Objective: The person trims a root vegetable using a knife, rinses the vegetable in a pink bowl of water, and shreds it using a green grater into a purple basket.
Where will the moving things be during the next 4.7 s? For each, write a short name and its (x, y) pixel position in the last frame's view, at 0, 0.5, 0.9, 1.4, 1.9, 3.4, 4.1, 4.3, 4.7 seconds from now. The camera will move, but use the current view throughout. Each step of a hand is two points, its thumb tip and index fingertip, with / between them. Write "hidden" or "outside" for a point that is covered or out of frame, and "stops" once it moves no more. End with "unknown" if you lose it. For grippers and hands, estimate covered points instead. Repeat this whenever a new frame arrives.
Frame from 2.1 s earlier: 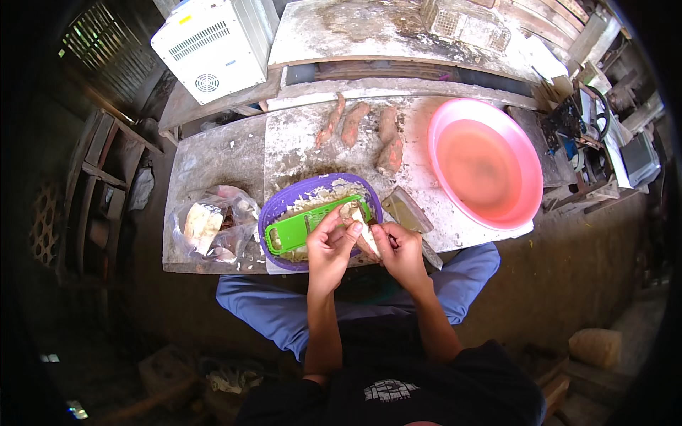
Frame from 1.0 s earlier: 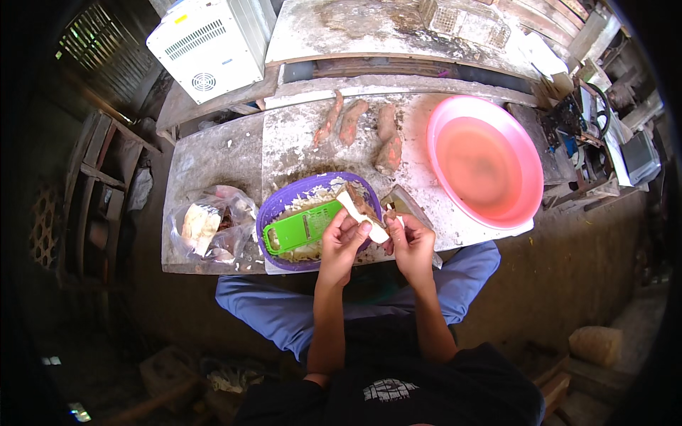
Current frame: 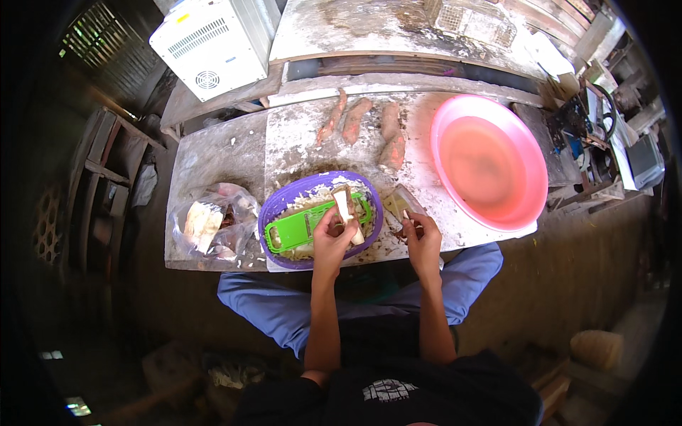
partly peeled cassava root: (347, 214) (305, 216) (258, 234) (259, 229) (242, 232) (360, 198) (343, 197) stops
small scrap of cassava peel: (408, 219) (371, 209) (281, 213) hidden hidden hidden hidden hidden hidden
clear plastic bag of peels: (215, 223) (215, 223) (215, 223) (228, 222) (232, 219) (220, 211) stops
left hand: (354, 224)/(345, 205) (320, 233)/(298, 213) (273, 248)/(248, 236) (274, 241)/(229, 228) (254, 243)/(234, 230) (361, 206)/(353, 189) (345, 203)/(336, 186) (354, 209)/(335, 185) (353, 212)/(336, 188)
right hand: (406, 225)/(408, 219) (372, 212)/(375, 204) (285, 215)/(289, 203) (293, 202)/(294, 184) (305, 169)/(307, 169) (374, 219)/(380, 211) (360, 226)/(354, 209) (362, 219)/(357, 206) (362, 230)/(357, 212)

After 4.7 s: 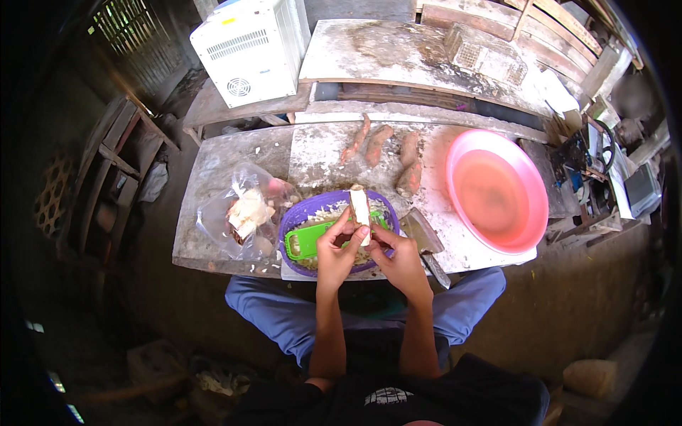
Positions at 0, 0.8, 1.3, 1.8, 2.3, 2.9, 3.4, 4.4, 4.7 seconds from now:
partly peeled cassava root: (360, 215) (364, 215) (362, 216) (371, 211) (372, 222) (380, 236) (382, 239) (380, 232) (381, 233)
left hand: (365, 232)/(351, 207) (366, 232)/(352, 208) (363, 235)/(348, 210) (370, 231)/(357, 205) (369, 243)/(359, 215) (378, 258)/(373, 229) (377, 261)/(375, 233) (376, 257)/(371, 225) (379, 255)/(372, 224)
right hand: (372, 250)/(369, 232) (378, 246)/(376, 234) (368, 246)/(367, 235) (372, 236)/(376, 230) (375, 241)/(377, 226) (379, 258)/(378, 241) (380, 262)/(378, 243) (389, 240)/(387, 233) (390, 240)/(389, 231)

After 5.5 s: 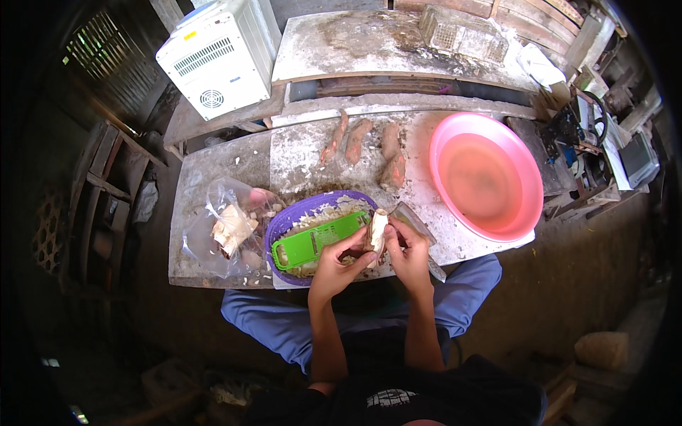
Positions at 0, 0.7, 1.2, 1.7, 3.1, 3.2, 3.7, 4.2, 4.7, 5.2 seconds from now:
partly peeled cassava root: (377, 235) (381, 241) (365, 227) (374, 232) (378, 242) (380, 244) (374, 236) (363, 232) (368, 237) (384, 241)
left hand: (374, 260)/(366, 226) (375, 263)/(371, 233) (366, 248)/(351, 218) (379, 251)/(367, 218) (380, 260)/(374, 229) (382, 261)/(376, 230) (375, 250)/(364, 221) (363, 240)/(352, 215) (365, 246)/(357, 220) (384, 255)/(375, 224)
right hand: (387, 236)/(388, 224) (403, 225)/(402, 227) (387, 239)/(391, 228) (383, 230)/(382, 230) (391, 228)/(389, 238) (393, 227)/(391, 240) (386, 238)/(384, 233) (371, 251)/(372, 223) (379, 242)/(377, 227) (396, 231)/(392, 229)

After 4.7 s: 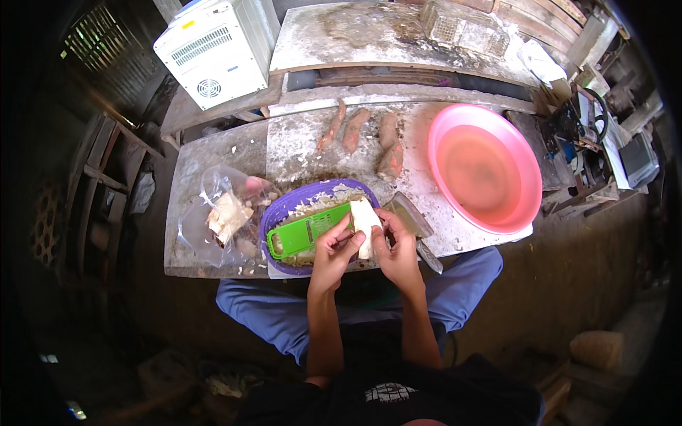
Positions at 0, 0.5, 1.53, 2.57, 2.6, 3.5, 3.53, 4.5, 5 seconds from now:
partly peeled cassava root: (364, 227) (381, 231) (393, 226) (375, 224) (375, 225) (380, 224) (383, 224) (358, 233) (371, 234)
left hand: (362, 236)/(354, 210) (381, 245)/(372, 215) (394, 239)/(388, 217) (370, 231)/(368, 211) (369, 230)/(366, 211) (375, 230)/(373, 211) (376, 230)/(371, 211) (369, 233)/(361, 221) (378, 232)/(370, 222)
right hand: (376, 232)/(374, 218) (393, 222)/(389, 220) (406, 226)/(404, 218) (386, 228)/(382, 219) (382, 230)/(379, 221) (389, 224)/(383, 223) (390, 224)/(385, 222) (383, 238)/(379, 225) (387, 233)/(387, 230)

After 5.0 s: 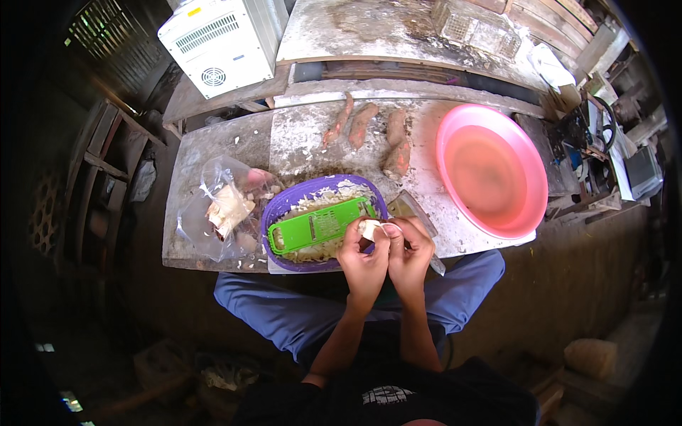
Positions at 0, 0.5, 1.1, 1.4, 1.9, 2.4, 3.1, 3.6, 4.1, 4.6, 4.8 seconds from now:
partly peeled cassava root: (373, 231) (391, 241) (358, 222) (361, 224) (365, 231) (379, 231) (366, 225) (360, 230) (366, 234) (368, 238) (367, 240)
left hand: (380, 230)/(372, 219) (391, 244)/(387, 232) (337, 220)/(340, 212) (346, 222)/(344, 212) (354, 229)/(350, 217) (368, 232)/(365, 218) (367, 228)/(360, 212) (357, 221)/(355, 221) (364, 227)/(359, 223) (365, 230)/(359, 220) (362, 231)/(357, 218)
right hand: (390, 231)/(390, 228) (404, 220)/(399, 227) (372, 240)/(373, 223) (380, 233)/(378, 219) (387, 231)/(386, 222) (401, 222)/(395, 221) (380, 232)/(382, 224) (370, 240)/(374, 236) (383, 230)/(381, 238) (388, 227)/(382, 236) (391, 223)/(384, 230)

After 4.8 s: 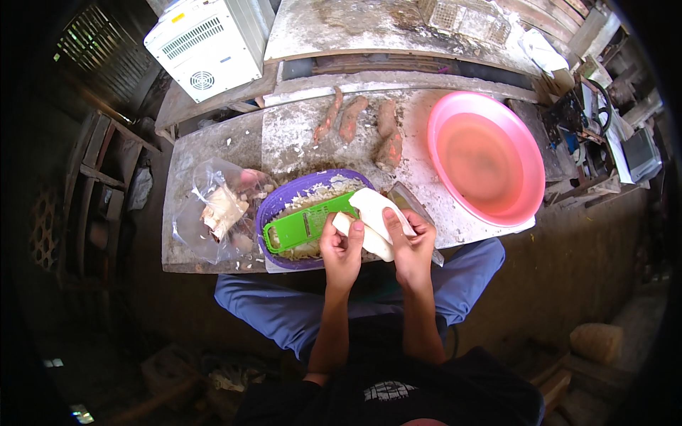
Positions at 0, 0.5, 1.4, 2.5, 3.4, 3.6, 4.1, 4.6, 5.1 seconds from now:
partly peeled cassava root: (364, 233) (349, 219) (350, 213) (346, 215) (351, 217) (353, 217) (338, 210) (346, 217) (357, 222)
left hand: (359, 224)/(354, 211) (337, 213)/(337, 209) (368, 222)/(356, 207) (355, 221)/(351, 220) (358, 225)/(354, 227) (360, 225)/(355, 225) (354, 220)/(347, 208) (363, 227)/(360, 212) (362, 237)/(366, 221)
right hand: (387, 214)/(381, 222) (373, 230)/(374, 228) (380, 222)/(379, 218) (366, 238)/(367, 238) (365, 239)/(364, 241) (365, 237)/(364, 238) (362, 230)/(365, 228) (371, 227)/(374, 230) (375, 229)/(369, 232)

